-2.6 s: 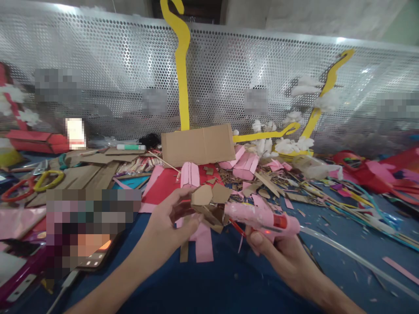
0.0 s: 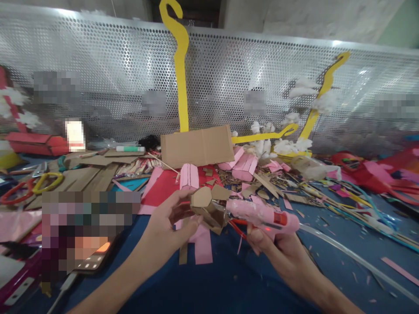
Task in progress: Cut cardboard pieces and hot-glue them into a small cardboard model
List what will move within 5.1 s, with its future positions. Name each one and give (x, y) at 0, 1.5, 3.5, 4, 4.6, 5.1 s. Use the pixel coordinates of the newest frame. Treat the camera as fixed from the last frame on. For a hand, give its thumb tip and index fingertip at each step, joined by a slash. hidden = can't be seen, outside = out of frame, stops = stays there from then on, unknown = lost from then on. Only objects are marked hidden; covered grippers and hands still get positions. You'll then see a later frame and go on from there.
pink hot glue gun: (263, 215) (259, 219) (369, 223) stops
small hexagonal cardboard model: (207, 208) (206, 208) (200, 201) (175, 180) (165, 176) (186, 181)
narrow cardboard strip: (183, 251) (183, 251) (183, 251) (183, 251) (164, 246) (218, 180)
left hand: (201, 215)/(197, 193) (200, 216)/(197, 193) (195, 205)/(188, 188) (170, 182)/(165, 175) (160, 178)/(151, 170) (175, 188)/(169, 180)
right hand: (253, 227)/(259, 250) (249, 230)/(255, 252) (389, 250)/(398, 244) (194, 259)/(192, 253) (188, 249)/(181, 244) (216, 187)/(221, 196)

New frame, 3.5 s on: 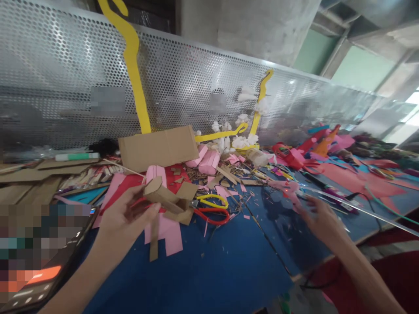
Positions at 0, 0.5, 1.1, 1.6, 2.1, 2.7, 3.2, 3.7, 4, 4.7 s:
small hexagonal cardboard model: (165, 198) (138, 182) (126, 180) (149, 182) (169, 205) (169, 211) stops
narrow cardboard strip: (155, 237) (155, 237) (132, 246) (176, 173) (190, 188) (177, 203) (169, 216) (171, 218) stops
left hand: (160, 202)/(153, 188) (132, 185)/(126, 179) (119, 182)/(108, 176) (138, 190)/(131, 184) (153, 198)/(155, 188) (156, 201)/(164, 186) (156, 202)/(163, 187) (158, 203)/(164, 187) (158, 206)/(165, 188) (159, 208)/(166, 189)
right hand: (298, 206)/(304, 201) (163, 252)/(161, 247) (158, 246)/(150, 243) (177, 182)/(183, 189) (202, 173)/(185, 179) (180, 193)/(183, 204) (173, 197)/(180, 215) (174, 197)/(177, 213) (172, 200)/(179, 215) (173, 200)/(181, 216)

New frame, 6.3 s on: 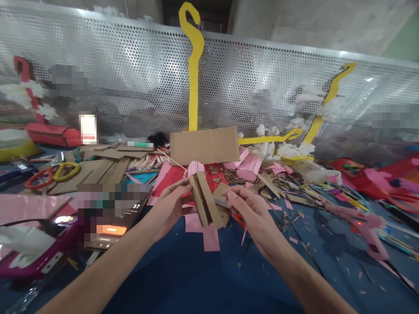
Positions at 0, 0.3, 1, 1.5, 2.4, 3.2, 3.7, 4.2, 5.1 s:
pink hot glue gun: (363, 221) (363, 221) (363, 221) (363, 221) (363, 221) (363, 221) (363, 221) (334, 213) (258, 194)
small hexagonal cardboard model: (205, 201) (204, 196) (208, 196) (205, 189) (210, 197) (204, 190) (206, 188) (202, 186) (198, 184)
narrow cardboard strip: (210, 200) (208, 196) (207, 184) (207, 182) (215, 192) (213, 190) (215, 192) (209, 181) (200, 175)
left hand: (195, 184)/(200, 181) (195, 183)/(195, 183) (196, 190)/(203, 193) (199, 190)/(210, 194) (207, 196)/(215, 203) (207, 198)/(202, 189) (207, 201)/(200, 186) (204, 193)/(199, 189) (194, 186)/(196, 191)
right hand: (229, 190)/(226, 201) (219, 202)/(215, 209) (220, 203)/(218, 206) (228, 207)/(226, 191) (228, 208)/(222, 211) (233, 242)/(223, 237) (383, 248)/(399, 251) unknown

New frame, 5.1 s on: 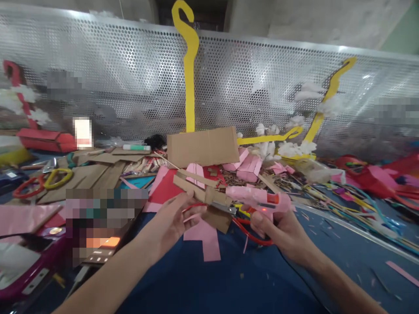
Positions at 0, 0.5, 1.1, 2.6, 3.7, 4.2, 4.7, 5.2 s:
left hand: (192, 191)/(195, 196) (197, 194)/(197, 198) (196, 192)/(201, 198) (200, 196)/(199, 199) stops
right hand: (252, 211)/(251, 223) (256, 217)/(260, 235) (256, 218)/(254, 232) (258, 215)/(265, 243) (258, 214)/(268, 244) stops

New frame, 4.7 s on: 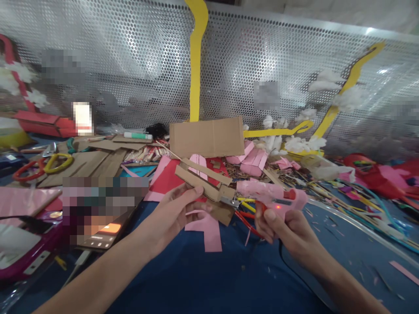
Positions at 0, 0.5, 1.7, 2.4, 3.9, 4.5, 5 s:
pink hot glue gun: (272, 194) (273, 195) (272, 194) (273, 192) (272, 191) (268, 193) (409, 201)
left hand: (204, 187)/(203, 189) (203, 187)/(203, 189) (203, 187)/(202, 190) (203, 186)/(203, 190) (201, 188)/(206, 197) (197, 185)/(202, 192) (194, 191)/(195, 189)
right hand: (264, 209)/(273, 240) (264, 210)/(273, 240) (264, 209)/(272, 238) (265, 206)/(272, 235) (266, 206)/(272, 233) (262, 202)/(271, 233) (399, 206)/(390, 232)

